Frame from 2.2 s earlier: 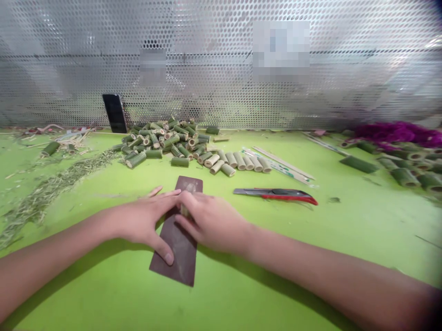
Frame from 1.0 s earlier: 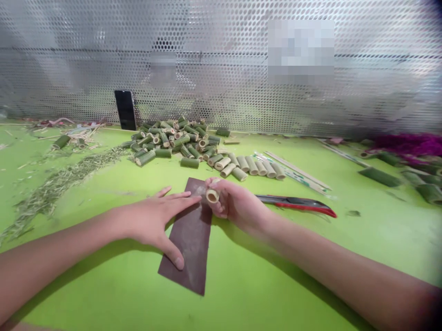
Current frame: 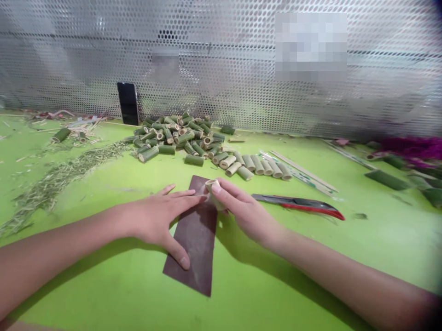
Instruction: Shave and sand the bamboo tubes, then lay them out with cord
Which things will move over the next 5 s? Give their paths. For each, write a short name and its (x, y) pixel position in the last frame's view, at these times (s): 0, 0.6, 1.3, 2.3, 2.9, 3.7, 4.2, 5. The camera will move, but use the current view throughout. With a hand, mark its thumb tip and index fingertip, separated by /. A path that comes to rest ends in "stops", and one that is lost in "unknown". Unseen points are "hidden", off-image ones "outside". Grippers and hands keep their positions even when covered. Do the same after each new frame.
peeled bamboo tube: (215, 194) (203, 234) (205, 202) (191, 238) (214, 210) (198, 236) (201, 239) (194, 242)
right hand: (206, 186)/(203, 196) (198, 232)/(200, 230) (196, 222)/(202, 225) (189, 228)/(192, 230) (202, 207)/(206, 203) (194, 233)/(196, 231) (193, 232)/(196, 229) (188, 230)/(196, 229)

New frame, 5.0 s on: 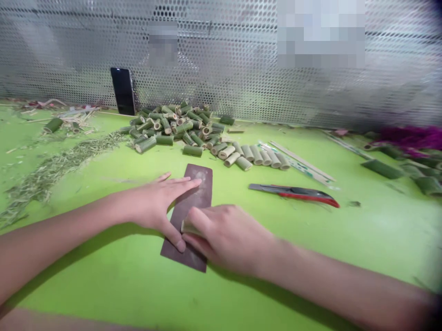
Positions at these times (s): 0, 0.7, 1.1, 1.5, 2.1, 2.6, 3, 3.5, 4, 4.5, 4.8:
peeled bamboo tube: (193, 229) (197, 212) (197, 210) (199, 205) (195, 209) (206, 201) (218, 193) (233, 182) (219, 193) (208, 184) (208, 185)
brown sandpaper sheet: (191, 218) (190, 217) (190, 217) (191, 217) (190, 216) (191, 215) (192, 215) (192, 215) (193, 208) stops
left hand: (185, 250)/(197, 179) (186, 253)/(197, 179) (187, 253)/(199, 179) (186, 251)/(196, 179) (187, 251)/(199, 179) (188, 249)/(196, 178) (191, 249)/(197, 178) (193, 249)/(199, 180) (208, 217)/(202, 181) (196, 190)/(197, 183) (193, 189)/(199, 185)
right hand: (187, 218)/(195, 216) (190, 214)/(199, 217) (193, 215)/(199, 211) (191, 213)/(198, 211) (191, 211)/(196, 210) (194, 210)/(202, 211) (213, 171)/(216, 197) (212, 173)/(229, 197) (208, 171)/(208, 191) (200, 192)/(190, 181) (199, 190)/(190, 182)

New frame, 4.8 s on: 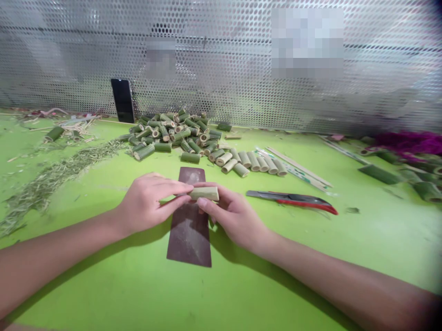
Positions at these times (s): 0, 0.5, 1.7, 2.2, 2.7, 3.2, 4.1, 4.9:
peeled bamboo tube: (204, 193) (203, 195) (201, 198) (201, 197) (200, 199) (199, 200) (200, 201) (204, 216)
left hand: (190, 197)/(196, 194) (188, 196)/(192, 194) (185, 196)/(189, 190) (188, 201)/(190, 199) (189, 200)/(186, 201) (187, 202)/(182, 203) (187, 209)/(187, 200) (195, 228)/(193, 220)
right hand: (195, 199)/(187, 190) (194, 200)/(188, 197) (193, 203)/(192, 205) (194, 201)/(191, 203) (193, 203)/(192, 207) (192, 204)/(192, 208) (193, 206)/(191, 208) (195, 220)/(197, 225)

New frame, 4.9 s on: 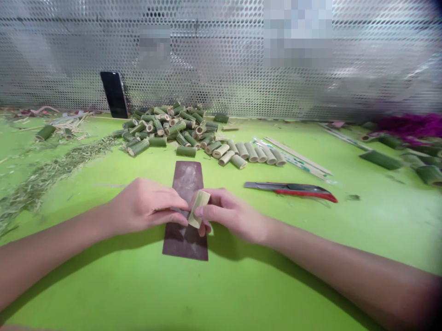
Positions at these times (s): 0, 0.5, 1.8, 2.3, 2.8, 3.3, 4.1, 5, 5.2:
peeled bamboo tube: (199, 209) (197, 209) (198, 206) (197, 203) (195, 209) (200, 226) (193, 199) stops
left hand: (189, 222)/(188, 214) (192, 234)/(185, 215) (184, 217)/(182, 220) (183, 212)/(178, 219) (180, 217)/(168, 228) (166, 197)/(157, 212) (133, 143)/(124, 154) (179, 191)/(178, 195) (177, 192)/(177, 198)
right hand: (189, 214)/(193, 219) (188, 216)/(196, 221) (186, 213)/(194, 218) (186, 207)/(194, 212) (184, 215)/(193, 219) (193, 234)/(201, 235) (188, 210)/(177, 193) (187, 206)/(178, 183) (186, 206)/(177, 185)

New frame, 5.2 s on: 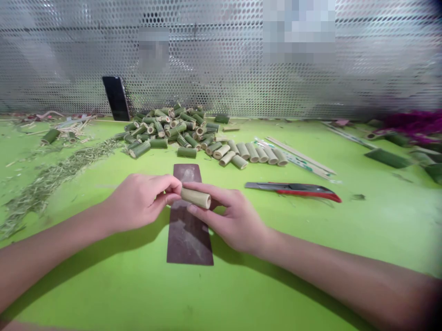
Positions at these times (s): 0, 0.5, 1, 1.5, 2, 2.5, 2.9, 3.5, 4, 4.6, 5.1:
peeled bamboo tube: (195, 198) (199, 186) (197, 195) (196, 197) (194, 199) (192, 202) (194, 201) (184, 212) (190, 215) (182, 230) (191, 204)
left hand: (177, 193)/(177, 199) (156, 163)/(157, 166) (166, 181)/(171, 180) (177, 199)/(181, 200) (178, 198)/(174, 200) (149, 164)/(146, 170) (182, 225)/(183, 182) unknown
right hand: (187, 207)/(177, 186) (193, 193)/(186, 178) (190, 204)/(181, 191) (188, 206)/(180, 196) (186, 207)/(181, 206) (188, 212)/(179, 199) (198, 205)/(180, 198) (191, 216)/(180, 213) (186, 220)/(181, 214) (187, 221)/(182, 221) (187, 225)/(181, 224)

